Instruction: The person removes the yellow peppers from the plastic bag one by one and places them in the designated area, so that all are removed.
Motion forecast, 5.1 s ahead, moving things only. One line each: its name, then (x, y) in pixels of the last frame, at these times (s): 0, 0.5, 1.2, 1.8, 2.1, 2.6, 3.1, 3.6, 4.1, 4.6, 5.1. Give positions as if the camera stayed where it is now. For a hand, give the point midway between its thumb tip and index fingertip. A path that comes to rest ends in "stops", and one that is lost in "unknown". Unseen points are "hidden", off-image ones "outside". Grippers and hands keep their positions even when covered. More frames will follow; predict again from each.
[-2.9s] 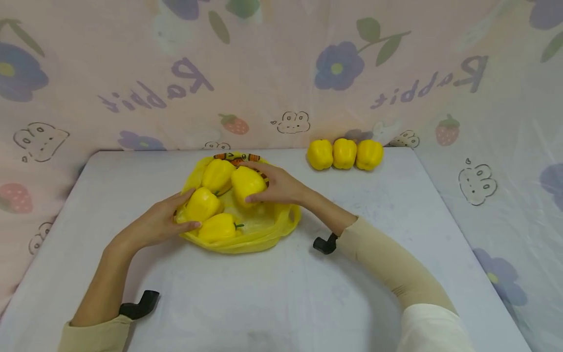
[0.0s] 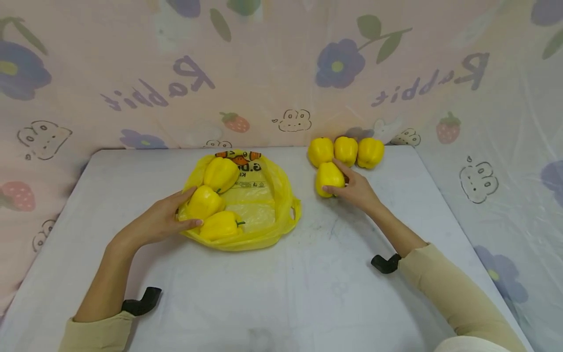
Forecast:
yellow bell pepper: (219, 226) (219, 226) (219, 226) (219, 226) (219, 226) (219, 226) (219, 226) (219, 226) (218, 226) (225, 226) (235, 213)
right hand: (332, 172) (332, 170) (336, 165) (320, 166) (302, 171) (274, 180) (252, 193) (234, 210) (222, 225) (224, 227) (234, 211)

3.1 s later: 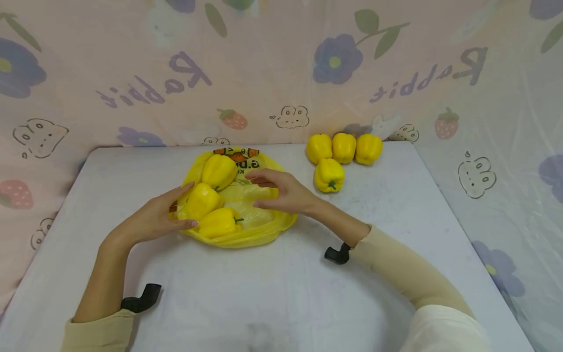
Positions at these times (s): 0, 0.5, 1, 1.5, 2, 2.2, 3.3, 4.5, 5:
yellow bell pepper: (217, 223) (217, 223) (217, 224) (224, 224) (233, 211) (239, 203) (290, 174) (340, 160) (354, 159)
right hand: (250, 191) (232, 207) (220, 223) (222, 225) (232, 209) (238, 200) (287, 171) (342, 155) (355, 152)

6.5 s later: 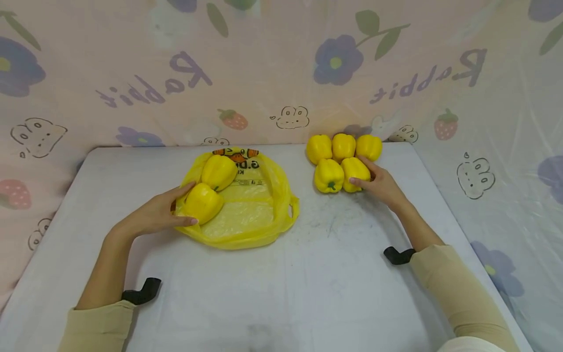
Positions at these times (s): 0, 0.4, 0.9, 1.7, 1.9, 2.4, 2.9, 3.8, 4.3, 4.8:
right hand: (359, 166) (360, 165) (364, 157) (335, 160) (323, 163) (292, 170) (252, 181) (213, 193) (207, 200) (202, 210)

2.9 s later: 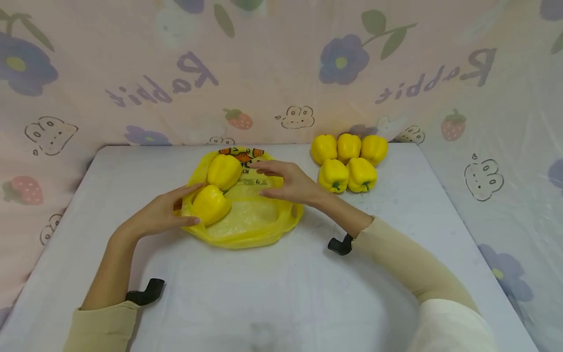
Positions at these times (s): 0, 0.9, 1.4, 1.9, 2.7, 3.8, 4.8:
yellow bell pepper: (210, 204) (210, 204) (210, 206) (208, 209) (219, 200) (261, 178) (309, 159)
right hand: (257, 180) (218, 192) (212, 199) (207, 208) (218, 200) (261, 176) (313, 156)

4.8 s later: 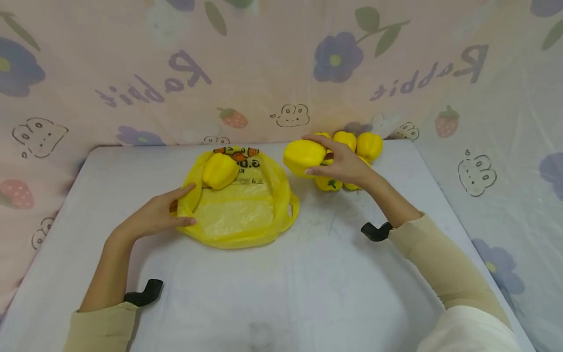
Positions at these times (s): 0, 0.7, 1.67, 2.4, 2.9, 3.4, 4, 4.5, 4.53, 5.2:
yellow bell pepper: (304, 157) (328, 149) (374, 148) (388, 161) (385, 168) (381, 172) stops
right hand: (308, 154) (333, 146) (379, 143) (394, 152) (391, 160) (390, 163) (390, 155) (370, 150) (368, 149) (321, 148)

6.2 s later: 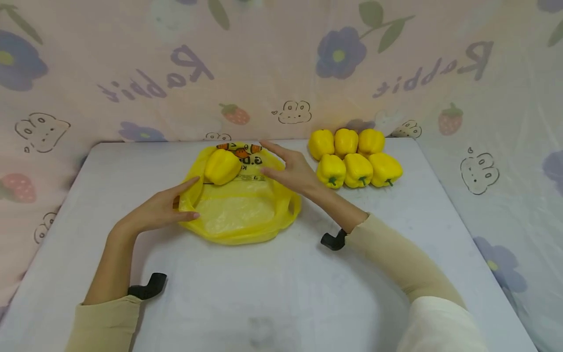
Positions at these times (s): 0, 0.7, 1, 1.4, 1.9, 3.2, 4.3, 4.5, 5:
yellow bell pepper: (223, 166) (223, 166) (221, 167) (218, 166) (217, 166) (246, 161) (293, 167) (303, 169) (321, 179)
right hand: (261, 154) (234, 161) (228, 162) (219, 163) (218, 164) (245, 157) (294, 165) (304, 167) (325, 177)

